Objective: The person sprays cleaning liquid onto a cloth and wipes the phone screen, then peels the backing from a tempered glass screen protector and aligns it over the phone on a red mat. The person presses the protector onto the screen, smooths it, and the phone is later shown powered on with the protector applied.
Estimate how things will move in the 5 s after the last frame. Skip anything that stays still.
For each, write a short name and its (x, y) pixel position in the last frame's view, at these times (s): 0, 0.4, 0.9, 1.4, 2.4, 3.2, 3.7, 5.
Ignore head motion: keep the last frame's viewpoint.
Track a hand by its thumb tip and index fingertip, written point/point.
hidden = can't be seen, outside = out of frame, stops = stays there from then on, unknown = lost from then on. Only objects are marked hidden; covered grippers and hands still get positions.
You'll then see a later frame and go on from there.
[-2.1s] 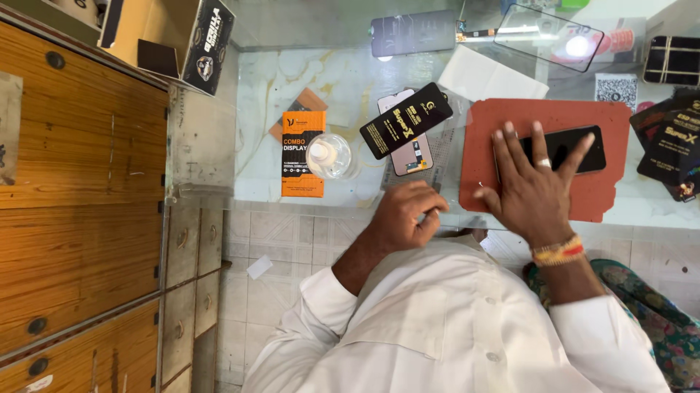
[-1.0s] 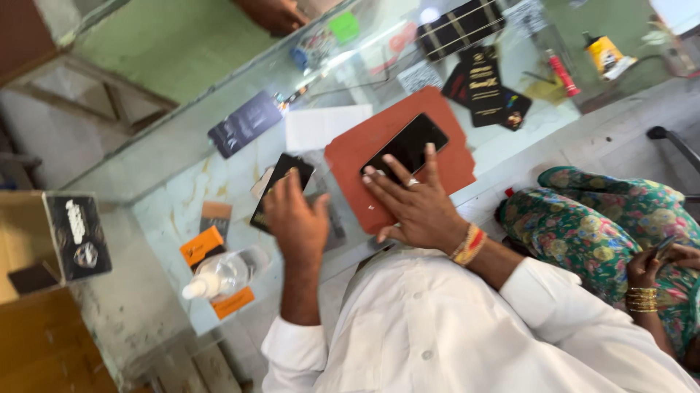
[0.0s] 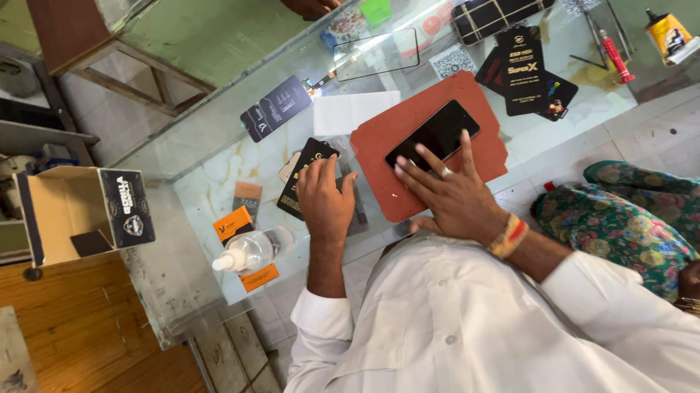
small white cleaning cloth: hidden hidden hidden (402, 192) (394, 206) (261, 190) (242, 218) (488, 86)
clear spray bottle: (253, 250) (253, 250) (253, 250) (253, 250) (253, 250) (253, 250) (261, 230) (258, 251)
left hand: (360, 175)/(340, 155) (413, 189)/(377, 140) (415, 188)/(382, 146) (377, 177)/(379, 161) (387, 201)/(388, 187) (270, 250)/(207, 257) (293, 223)/(235, 240) (351, 225)/(326, 211)
right hand: (404, 231)/(396, 171) (431, 166)/(437, 106) (447, 177)/(465, 117) (433, 244)/(398, 186) (410, 178)/(382, 171) (264, 192)/(262, 183) (248, 217)/(246, 213) (491, 96)/(493, 98)

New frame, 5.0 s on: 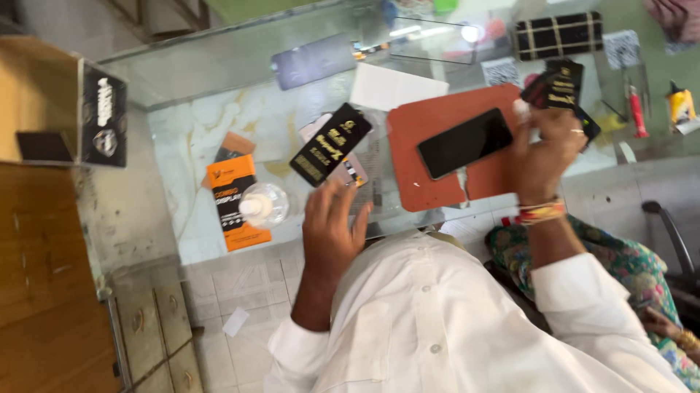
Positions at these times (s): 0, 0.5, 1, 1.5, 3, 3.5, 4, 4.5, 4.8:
small white cleaning cloth: (521, 108) (495, 139) (492, 134) (429, 158) (453, 154) (432, 158) (450, 133) (419, 144) (423, 153)
black Super X backing sheet: (330, 144) (340, 134) (340, 133) (343, 125) (400, 265) (398, 270) (390, 283) (395, 268) (384, 218)
tempered glass screen protector: (330, 144) (340, 134) (340, 133) (343, 125) (400, 265) (398, 270) (390, 283) (395, 268) (384, 218)
left hand: (364, 205)/(344, 184) (348, 152)/(320, 117) (346, 150)/(324, 118) (344, 126)/(328, 103) (395, 302)/(398, 256) (390, 311)/(396, 260) (377, 326)/(396, 269) (382, 307)/(398, 255) (382, 237)/(399, 196)
right hand: (520, 118)/(522, 120) (472, 169)/(490, 145) (464, 183)/(488, 135) (418, 217)/(427, 154) (426, 209)/(446, 158) (420, 206)/(435, 150) (427, 190)/(446, 137) (405, 203)/(416, 144) (411, 213)/(418, 152)

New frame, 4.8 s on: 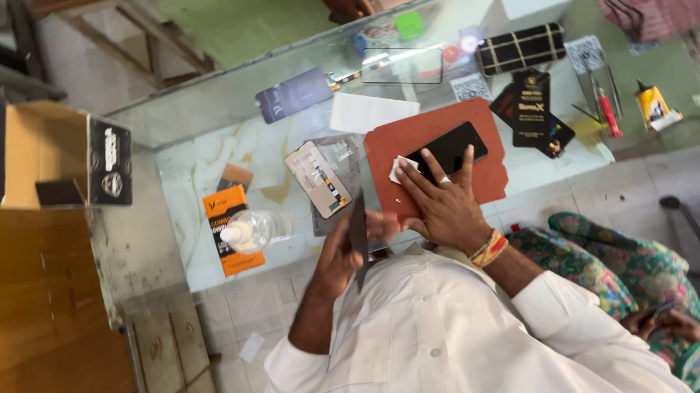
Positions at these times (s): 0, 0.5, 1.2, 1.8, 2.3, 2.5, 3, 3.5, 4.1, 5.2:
small white cleaning cloth: (401, 169) (410, 185) (444, 168) (471, 145) (424, 178) (415, 168) (419, 183) (435, 143) (460, 129) (470, 157)
black Super X backing sheet: (359, 235) (379, 192) (398, 212) (440, 263) (393, 288) (381, 292) (367, 279) (382, 230) (384, 226) (366, 230)
tempered glass screen protector: (359, 235) (379, 192) (398, 212) (440, 263) (393, 288) (381, 292) (367, 279) (382, 230) (384, 226) (366, 230)
left hand: (360, 253)/(379, 212) (374, 191)/(384, 168) (417, 211)/(401, 184) (461, 291)/(439, 242) (405, 325)/(398, 274) (386, 329)/(394, 276) (369, 313)/(390, 267) (379, 243)/(392, 207) (383, 232)/(399, 206) (362, 242)/(384, 212)
right hand: (395, 227)/(398, 169) (428, 242)/(407, 189) (477, 218)/(442, 169) (477, 196)/(468, 144) (415, 240)/(416, 182) (397, 226)/(405, 169) (400, 244)/(409, 185) (414, 198)/(426, 144) (431, 177)/(455, 127) (437, 207)/(463, 159)

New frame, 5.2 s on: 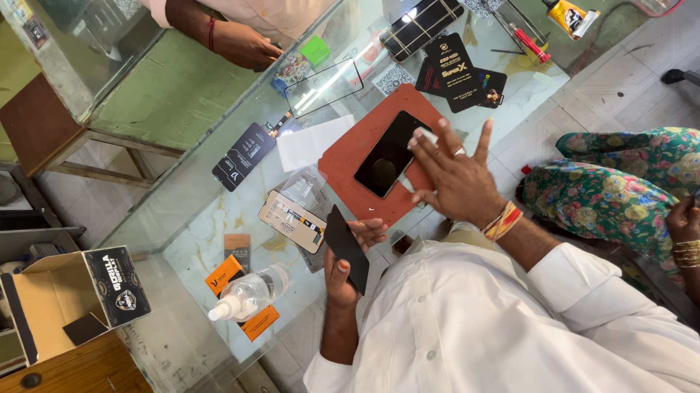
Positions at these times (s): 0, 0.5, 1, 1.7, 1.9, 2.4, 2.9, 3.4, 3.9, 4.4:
small white cleaning cloth: (419, 138) (386, 186) hidden hidden hidden (305, 238) stops
black Super X backing sheet: (347, 249) (346, 262) (342, 278) (349, 226) (380, 216) (406, 110) (398, 162) (390, 165) (389, 165) (411, 125)
tempered glass screen protector: (347, 249) (346, 262) (342, 278) (349, 226) (380, 216) (406, 110) (398, 162) (390, 165) (389, 165) (411, 125)
left hand: (345, 263)/(360, 224) (344, 280)/(362, 237) (336, 306)/(357, 252) (329, 226)/(329, 220) (347, 208)/(358, 210) (401, 211)/(403, 211) (361, 197)/(354, 192) (381, 198)/(336, 177) (387, 198)/(330, 173) (379, 215)/(338, 195)
right hand: (407, 198)/(413, 143) (386, 250)/(378, 192) (374, 272)/(346, 221) (364, 233)/(362, 221) (387, 205)/(385, 208) (408, 95)/(418, 104) (396, 152)/(402, 156) (386, 156)/(395, 156) (386, 156)/(394, 151) (412, 116)/(417, 109)

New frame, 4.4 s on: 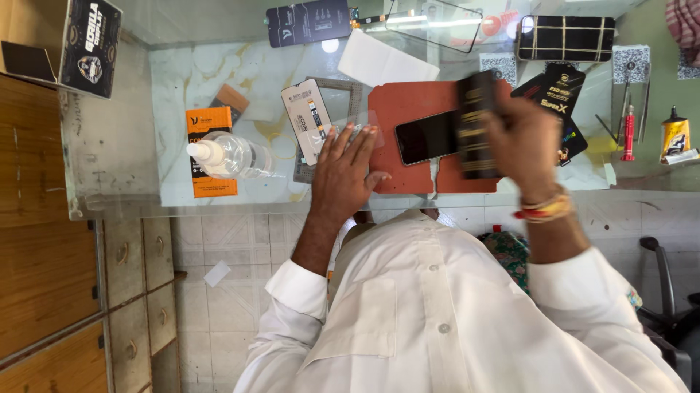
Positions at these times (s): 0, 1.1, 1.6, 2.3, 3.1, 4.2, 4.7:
black Super X backing sheet: (478, 126) (411, 144) (583, 110) (383, 213) (488, 145) (637, 76) (637, 76)
tempered glass screen protector: (478, 126) (411, 144) (583, 110) (382, 213) (373, 172) (448, 134) (442, 134)
left hand: (390, 179)/(369, 134) (392, 173)/(367, 113) (381, 163)/(376, 153) (377, 239)/(360, 193) (405, 200)/(370, 127) (418, 168)/(421, 105) (412, 172)/(405, 115)
right hand: (486, 118)/(495, 116) (418, 136)/(425, 134) (582, 106)/(592, 118) (406, 195)/(400, 198) (547, 142)/(541, 149) (479, 156)/(500, 69) (478, 153)/(494, 67)

